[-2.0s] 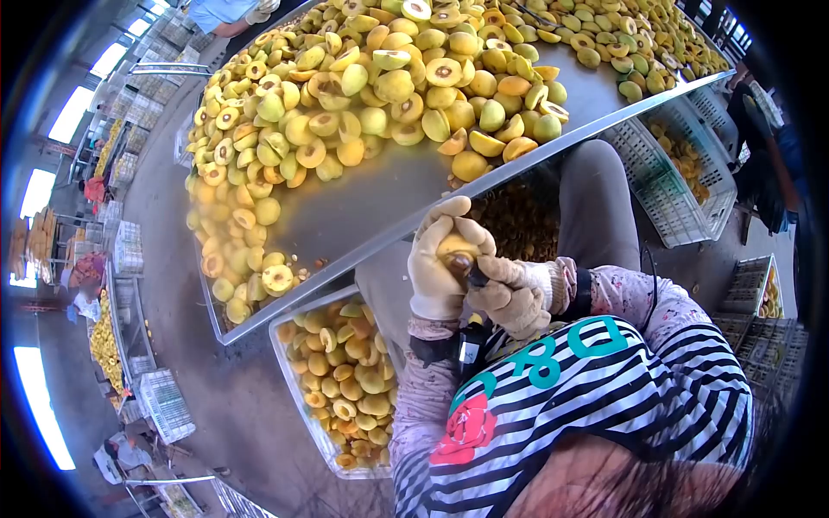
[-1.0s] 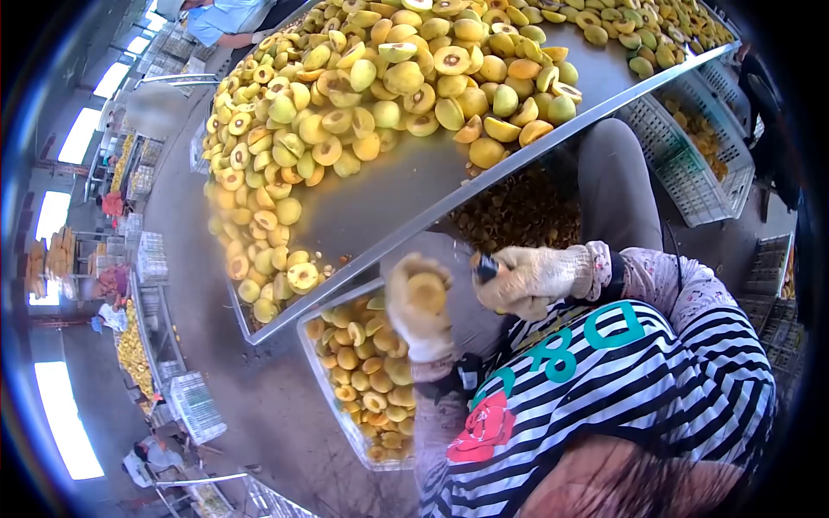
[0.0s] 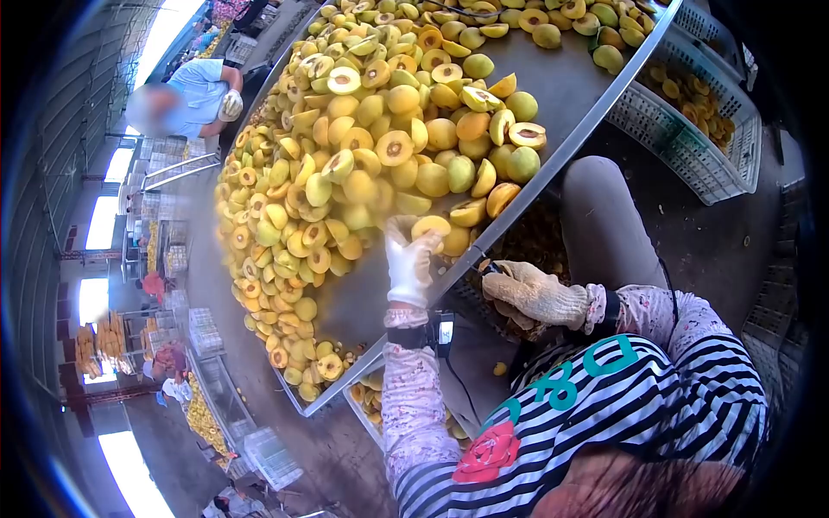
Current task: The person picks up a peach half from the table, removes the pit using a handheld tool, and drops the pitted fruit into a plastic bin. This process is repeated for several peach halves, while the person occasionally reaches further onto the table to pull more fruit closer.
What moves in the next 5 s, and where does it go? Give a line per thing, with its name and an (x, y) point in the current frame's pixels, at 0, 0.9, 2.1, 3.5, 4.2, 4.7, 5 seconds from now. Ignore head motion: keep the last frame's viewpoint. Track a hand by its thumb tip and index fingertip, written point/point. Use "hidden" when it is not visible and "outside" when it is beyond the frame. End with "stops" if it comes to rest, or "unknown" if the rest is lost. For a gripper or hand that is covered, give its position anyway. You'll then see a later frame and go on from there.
pitting tool with metal loop: (488, 267) (454, 346) (483, 398) (464, 325) (441, 362) (447, 370) (451, 391)
yellow peach half: (430, 231) (426, 347) (451, 370) hidden hidden hidden hidden
yellow peach half: (455, 241) (455, 241) (455, 241) (441, 316) (417, 376) (436, 355) (447, 341)
left hand: (437, 230)/(413, 217) (390, 339)/(405, 318) (433, 345)/(450, 332) (414, 307)/(419, 298) (394, 387)/(405, 357) (424, 346)/(443, 328) (421, 320)/(437, 310)
right hand: (487, 284)/(497, 298) (445, 363)/(452, 354) (493, 420)/(513, 409) (460, 344)/(470, 343) (435, 383)/(442, 381) (443, 383)/(479, 390) (454, 381)/(490, 401)

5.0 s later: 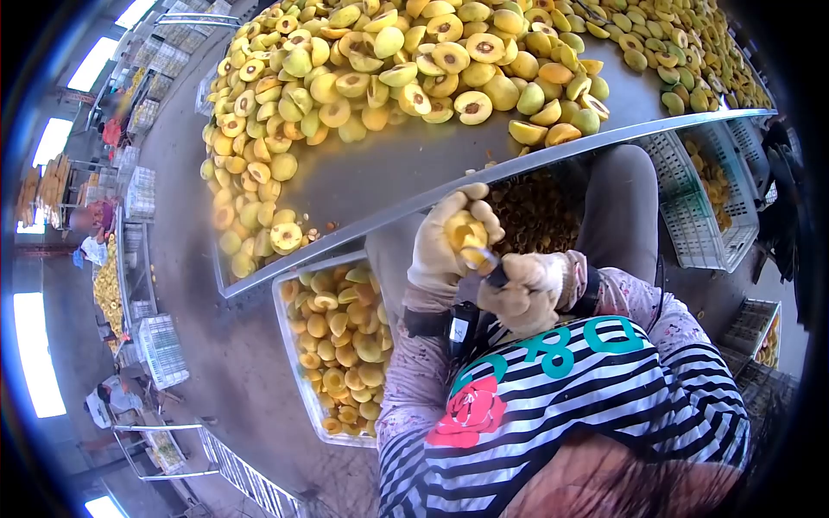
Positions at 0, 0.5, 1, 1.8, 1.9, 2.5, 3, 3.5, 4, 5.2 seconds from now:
pitting tool with metal loop: (494, 272) (477, 236) (466, 240) (643, 141) (644, 142) (599, 162) (517, 219) (474, 240) (485, 257) (542, 186)
yellow peach half: (414, 100) (414, 100) (414, 100) (414, 100) (414, 100) (425, 122) (487, 198) (457, 218) (482, 227) hidden
yellow peach half: (473, 107) (473, 107) (473, 107) (473, 107) (473, 107) (473, 107) (473, 107) (473, 107) (473, 107) (450, 142)
left hand: (455, 196)/(480, 192) (360, 362)/(361, 351) (387, 390)/(373, 390) (517, 235)/(521, 220) (532, 208)/(536, 196) (451, 125)/(439, 110) (464, 168)/(487, 167) (422, 191)/(447, 182) (459, 202)/(478, 173) (459, 135)/(436, 119)
right hand: (511, 255)/(531, 299) (483, 241)/(493, 270) (469, 253)/(482, 277) (650, 147)/(630, 171) (649, 148)/(633, 176) (594, 182)/(579, 178) (515, 232)/(515, 253) (465, 254)/(462, 262) (497, 246)/(515, 286) (537, 199)/(541, 224)

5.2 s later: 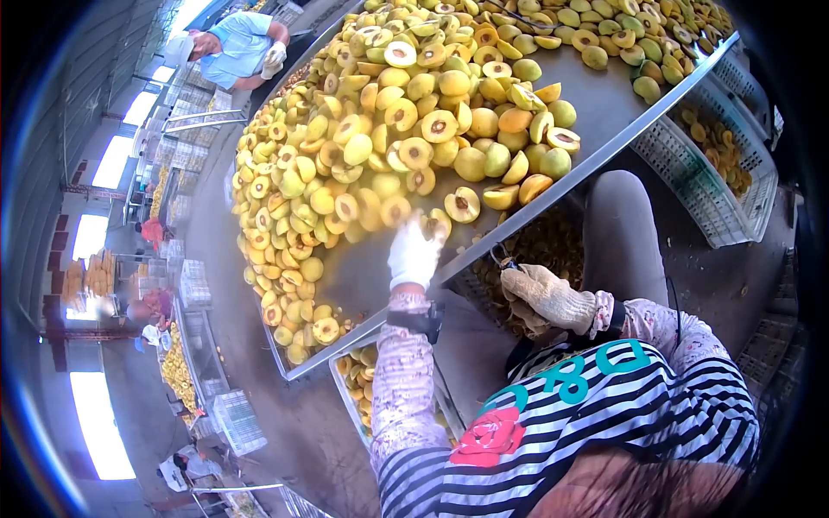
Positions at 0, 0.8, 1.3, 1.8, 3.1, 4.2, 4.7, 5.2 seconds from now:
pitting tool with metal loop: (506, 263) (473, 355) (467, 328) (471, 326) (466, 344) (483, 281) (525, 246) (475, 298)
yellow peach half: (437, 225) (427, 313) (434, 328) (448, 324) (446, 331) hidden hidden hidden
yellow peach half: (462, 205) (462, 205) (462, 205) (462, 205) (462, 205) (462, 205) (467, 220) (455, 310)
left hand: (437, 223)/(416, 211) (405, 299)/(424, 288) (404, 307)/(431, 296) (425, 304)/(447, 289) (445, 312)/(472, 296) (385, 366)/(378, 361) (476, 218)/(457, 195) (417, 302)/(444, 269)
right hand: (502, 278)/(513, 297) (474, 372)/(483, 361) (457, 348)/(463, 344) (466, 344)/(470, 341) (471, 342)/(500, 365) (487, 304)/(491, 294) (523, 263)/(521, 268) (464, 320)/(461, 287)

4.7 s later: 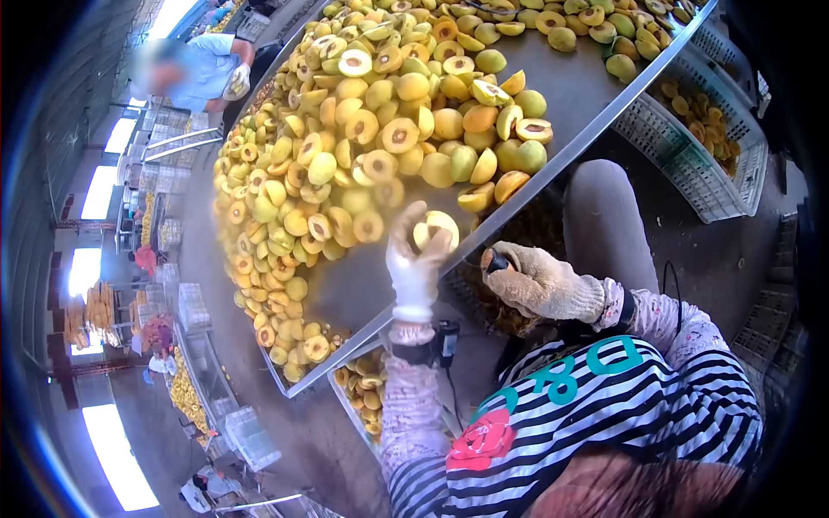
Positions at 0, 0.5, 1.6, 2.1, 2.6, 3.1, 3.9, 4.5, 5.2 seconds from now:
pitting tool with metal loop: (494, 260) (447, 317) (448, 335) (448, 337) (446, 341) (445, 355) (461, 288) (466, 296) (441, 266)
yellow peach half: (435, 233) (430, 328) (423, 333) (423, 334) (432, 328) (441, 318) hidden hidden hidden
yellow peach half: (368, 227) (368, 227) (368, 227) (368, 227) (368, 227) (368, 227) (368, 227) (368, 230) (412, 290)
left hand: (443, 231)/(423, 208) (389, 326)/(414, 288) (386, 327)/(413, 306) (402, 341)/(422, 309) (417, 309)/(431, 281) (422, 291)/(441, 269) (337, 268)/(332, 259) (383, 230)/(359, 215) (429, 294)/(403, 268)
right hand: (491, 280)/(491, 283) (437, 340)/(432, 307) (439, 356)/(443, 345) (442, 359)/(450, 353) (443, 354)/(473, 366) (457, 347)/(482, 380) (465, 303)/(482, 323) (467, 313)/(487, 327) (428, 286)/(443, 297)

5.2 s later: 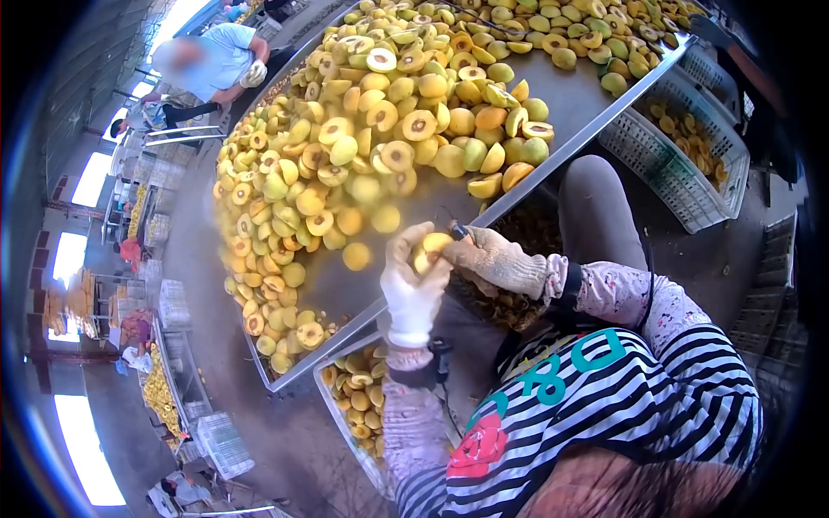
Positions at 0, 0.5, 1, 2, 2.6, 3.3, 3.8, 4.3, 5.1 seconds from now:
pitting tool with metal loop: (459, 232) (449, 296) (458, 306) (454, 319) (467, 309) (473, 259) (460, 293) (454, 307) (457, 317)
yellow peach half: (431, 251) (428, 293) (434, 304) (439, 302) (425, 301) hidden hidden hidden hidden
yellow peach half: (358, 256) (358, 256) (358, 256) (358, 256) (358, 256) (359, 251) (429, 288) (431, 299) (442, 294)
left hand: (446, 257)/(425, 228) (415, 285)/(421, 270) (393, 295)/(422, 281) (428, 274)/(443, 247) (399, 285)/(405, 267) (360, 252)/(352, 235) (390, 279)/(417, 266) (386, 295)/(419, 282) (412, 273)/(436, 245)
right hand: (446, 250)/(457, 264) (452, 308)/(440, 286) (452, 324)/(453, 316) (459, 305)/(487, 336) (481, 289)/(502, 330) (479, 270)/(496, 295) (455, 305)/(458, 308) (446, 322)/(450, 314) (459, 315)/(485, 338)

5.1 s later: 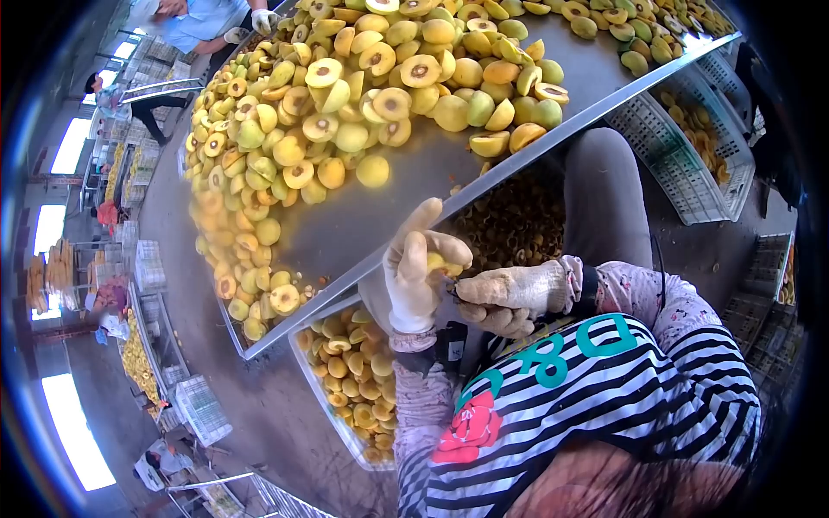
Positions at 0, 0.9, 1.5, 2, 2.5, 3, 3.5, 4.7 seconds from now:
pitting tool with metal loop: (456, 291) (462, 283) (474, 231) (483, 235) (460, 270) (457, 278) (458, 281) (455, 260)
yellow peach half: (442, 264) (424, 282) hidden hidden hidden hidden hidden hidden
yellow peach half: (373, 171) (373, 171) (373, 171) (442, 227) (433, 258) (435, 267) (435, 269) hidden
left hand: (407, 238)/(436, 206) (394, 261)/(405, 230) (342, 229)/(337, 215) (420, 210)/(437, 188) (393, 242)/(422, 228) (405, 261)/(433, 247) (389, 254)/(431, 241) (349, 380)/(343, 372)
right hand: (458, 289)/(486, 316) (473, 276)/(489, 315) (479, 249)/(496, 273) (480, 250)/(494, 271) (450, 286)/(454, 297) (452, 299)/(453, 302) (452, 296)/(461, 314) (466, 269)/(482, 300)

